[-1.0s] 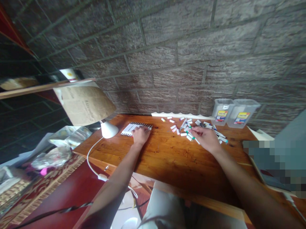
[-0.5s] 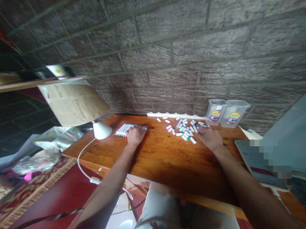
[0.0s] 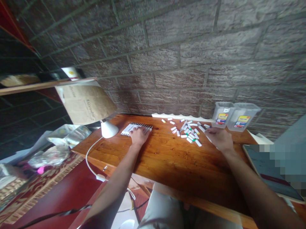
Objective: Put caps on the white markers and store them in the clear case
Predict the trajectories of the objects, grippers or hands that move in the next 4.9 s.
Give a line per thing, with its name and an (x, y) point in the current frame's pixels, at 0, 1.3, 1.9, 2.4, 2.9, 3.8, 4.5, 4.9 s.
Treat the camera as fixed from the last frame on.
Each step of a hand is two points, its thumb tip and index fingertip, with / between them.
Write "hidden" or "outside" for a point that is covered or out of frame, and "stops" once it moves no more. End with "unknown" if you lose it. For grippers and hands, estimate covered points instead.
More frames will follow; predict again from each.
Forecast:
white marker: (210, 138) (171, 145) (171, 147) (156, 134) (153, 131) stops
left hand: (150, 130)/(145, 130) (168, 138)/(169, 134) (172, 146)/(173, 142) (156, 136)/(154, 138) (153, 132)/(150, 134) (151, 133)/(150, 132) (152, 132)/(150, 131) (153, 130)/(150, 127)
right hand: (206, 132)/(206, 131) (177, 144)/(175, 145) (177, 147)/(174, 148) (179, 147)/(176, 147) (180, 145)/(178, 145) stops

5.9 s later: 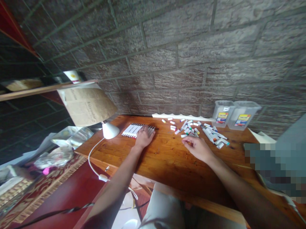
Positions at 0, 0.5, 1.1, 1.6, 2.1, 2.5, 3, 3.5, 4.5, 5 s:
white marker: hidden hidden hidden (204, 132) (183, 137) (177, 148) (165, 152) (156, 140) (154, 132) (154, 132)
left hand: (154, 132)/(149, 127) (152, 133)/(147, 128) (151, 132)/(145, 128) (152, 133)/(145, 128) (152, 133)/(144, 128) (157, 130)/(157, 128) (170, 147)/(169, 148) (160, 136)/(158, 136) (152, 133)/(152, 131) (153, 133)/(152, 131)
right hand: (184, 142)/(181, 143) (183, 143)/(181, 144) (199, 133)/(197, 134) (206, 135)/(206, 135) (187, 141)/(186, 139) (178, 145)/(180, 149) (177, 148)/(178, 151) (178, 148)/(179, 152) (179, 148)/(179, 151) (180, 147)/(180, 151)

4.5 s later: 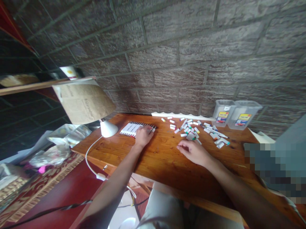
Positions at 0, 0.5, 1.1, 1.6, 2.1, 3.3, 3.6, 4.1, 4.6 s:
left hand: (151, 132)/(151, 130) (152, 131)/(150, 130) (152, 131)/(150, 131) (153, 130)/(150, 131) (153, 130)/(149, 132) (159, 131)/(159, 132) (151, 129)/(149, 130) (153, 131)/(150, 130) (153, 131)/(150, 129)
right hand: (178, 147)/(178, 151) (179, 146)/(180, 150) (179, 146)/(180, 151) (179, 146)/(180, 150) (179, 146)/(180, 150) (208, 135)/(210, 135) (209, 135)/(210, 135) unknown

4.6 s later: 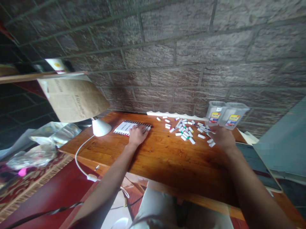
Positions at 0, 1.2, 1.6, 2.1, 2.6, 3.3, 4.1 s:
white marker: hidden (207, 132) (207, 133) (206, 128) (173, 141) (165, 144) (150, 129)
left hand: (148, 130)/(145, 128) (149, 130)/(147, 127) (149, 130)/(147, 128) (148, 131)/(147, 128) (156, 130)/(155, 131) (166, 144)/(165, 145) (150, 130)/(148, 128)
right hand: (209, 132)/(208, 130) (211, 131)/(210, 130) (206, 132)/(206, 131) (206, 126)/(206, 126) (176, 143)/(175, 144) (172, 146)/(168, 146) (176, 143)/(173, 143)

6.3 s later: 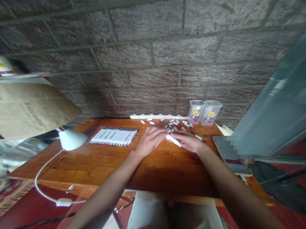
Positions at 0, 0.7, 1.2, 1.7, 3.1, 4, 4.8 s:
white marker: (174, 141) (162, 143) (148, 143) (138, 133) (134, 137) stops
pile of white marker caps: (173, 127) (173, 127) (173, 127) (173, 127) (171, 133) (169, 134) (174, 136)
left hand: (165, 138)/(168, 135) (165, 134)/(167, 136) (153, 136)/(152, 138) (138, 133)/(135, 132) (159, 121)/(152, 119) (165, 123)/(163, 120) (177, 144)/(173, 125)
right hand: (171, 134)/(169, 136) (162, 139)/(164, 139) (165, 136)/(164, 137) (170, 133)/(169, 135) (174, 122)/(175, 121) (164, 121)/(159, 121) (174, 124)/(173, 122)

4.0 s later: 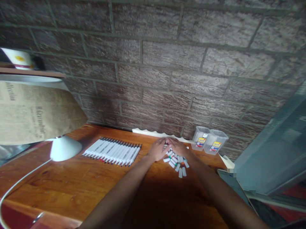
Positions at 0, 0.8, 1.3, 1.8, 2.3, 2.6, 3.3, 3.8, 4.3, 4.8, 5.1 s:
pile of white marker caps: (175, 159) (180, 163) (178, 161) (178, 159) (176, 161) (180, 162) (179, 160) (180, 160) (176, 160) (176, 160) (178, 162)
left hand: (171, 146)/(169, 140) (183, 173)/(180, 149) (180, 174)/(175, 150) (177, 164)/(177, 152) (164, 141)/(162, 150) (191, 179)/(191, 160) (179, 175)/(176, 151) (179, 167)/(178, 151) (168, 146)/(167, 153) (172, 154)/(175, 148) (177, 163)/(180, 161)
right hand: (169, 142)/(164, 140) (180, 148)/(178, 145) (181, 154)/(176, 150) unknown

